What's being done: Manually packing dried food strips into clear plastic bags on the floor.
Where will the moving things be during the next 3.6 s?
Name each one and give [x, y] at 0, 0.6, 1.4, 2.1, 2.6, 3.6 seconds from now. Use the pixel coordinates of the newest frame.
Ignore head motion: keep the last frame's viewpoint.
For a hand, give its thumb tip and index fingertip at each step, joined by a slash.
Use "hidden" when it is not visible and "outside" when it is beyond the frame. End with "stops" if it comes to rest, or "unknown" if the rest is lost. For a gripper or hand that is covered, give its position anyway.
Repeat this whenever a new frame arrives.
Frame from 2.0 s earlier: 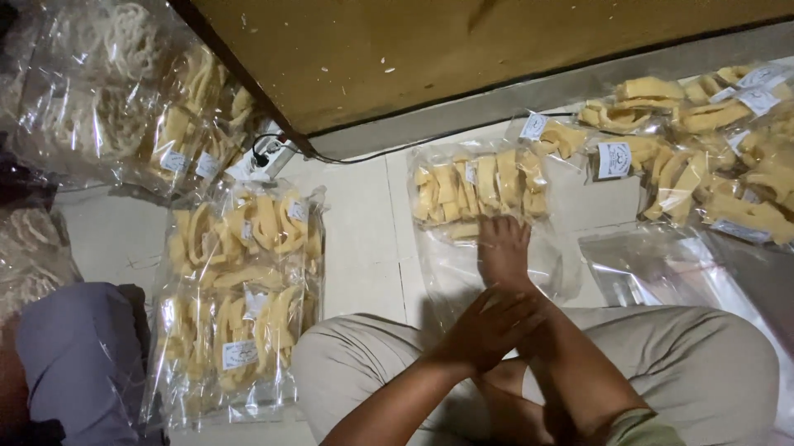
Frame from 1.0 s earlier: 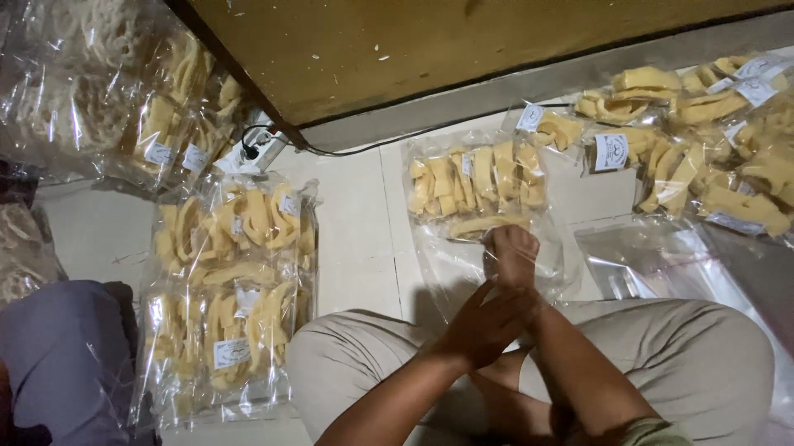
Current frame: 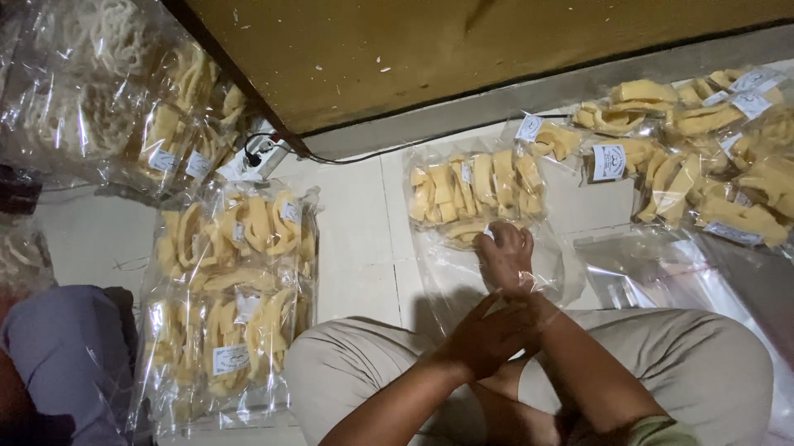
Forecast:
left hand: [530, 349]/[545, 325] [531, 349]/[543, 325] [520, 341]/[540, 326] [526, 357]/[543, 339] [558, 355]/[561, 341] [360, 345]/[343, 317]
right hand: [477, 250]/[479, 242] [483, 277]/[484, 260] [536, 268]/[551, 253] [499, 262]/[524, 246] [489, 262]/[507, 235] [496, 274]/[506, 237]

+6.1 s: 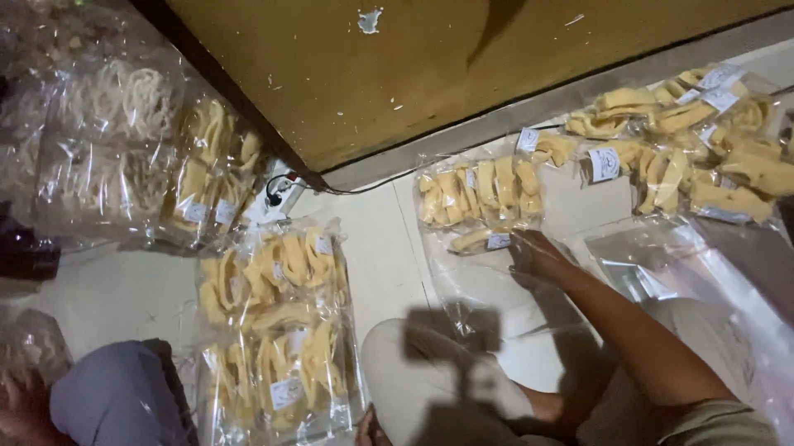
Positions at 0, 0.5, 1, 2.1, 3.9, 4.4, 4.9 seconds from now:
large clear bag with packets of yellow strips: [489, 238] [490, 239] [501, 254] [501, 252] stops
small labeled packet of yellow strips: [481, 242] [487, 241] [496, 254] [503, 255] [500, 250] [488, 255] [490, 256]
left hand: [373, 409]/[379, 402] [500, 327]/[510, 309] [502, 379]/[501, 342] [469, 363]/[470, 354] [429, 277]/[442, 276] [421, 277]/[430, 272] [421, 267]/[428, 264]
right hand: [513, 269]/[509, 231] [518, 260]/[524, 231] [532, 256]/[530, 243] [518, 247]/[520, 248] [478, 261]/[479, 241] [495, 241]/[512, 251] [512, 263]/[511, 249]

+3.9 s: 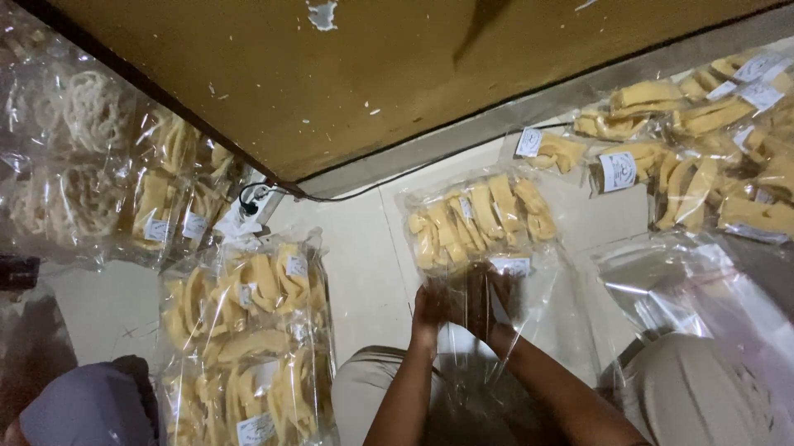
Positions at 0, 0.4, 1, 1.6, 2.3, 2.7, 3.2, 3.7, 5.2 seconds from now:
small clear packet of yellow strips: [687, 193] [687, 193] [687, 193] [687, 193] [687, 193] [687, 193] [687, 193] [555, 331] [564, 409]
left hand: [418, 293]/[432, 290] [410, 290]/[421, 285] [408, 284]/[415, 282] [405, 288]/[413, 285] [398, 295]/[401, 288] [410, 349]/[411, 339] [417, 345]/[416, 336] [544, 352]/[536, 303] [542, 389]/[552, 356]
right hand: [466, 284]/[467, 263] [487, 259]/[505, 271] [506, 283]/[505, 269] [501, 276]/[502, 262] [534, 354]/[523, 334] [705, 250]/[698, 233] [678, 237]/[680, 224] outside/[603, 425] [635, 375]/[595, 369]

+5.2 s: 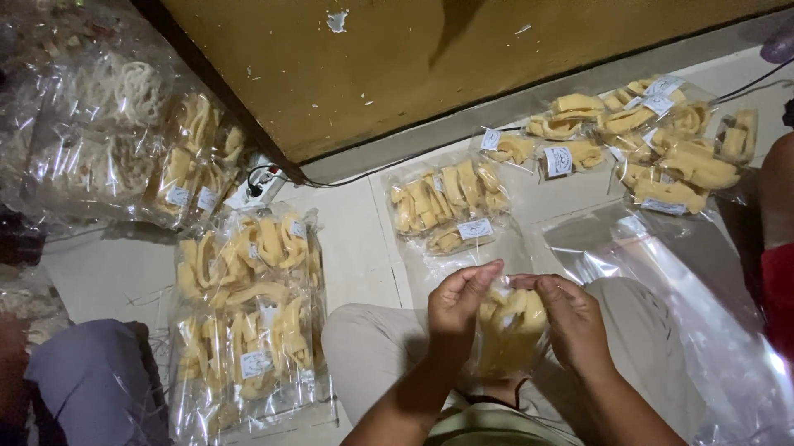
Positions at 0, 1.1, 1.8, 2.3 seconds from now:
small clear packet of yellow strips: [509, 328] [521, 320] [500, 328] [472, 316]
left hand: [484, 283]/[492, 266] [514, 332]/[491, 256] [502, 329]/[481, 284] [482, 327]/[472, 289]
right hand: [551, 279]/[526, 283] [534, 339]/[530, 296] [499, 344]/[504, 314] [479, 322]/[472, 299]

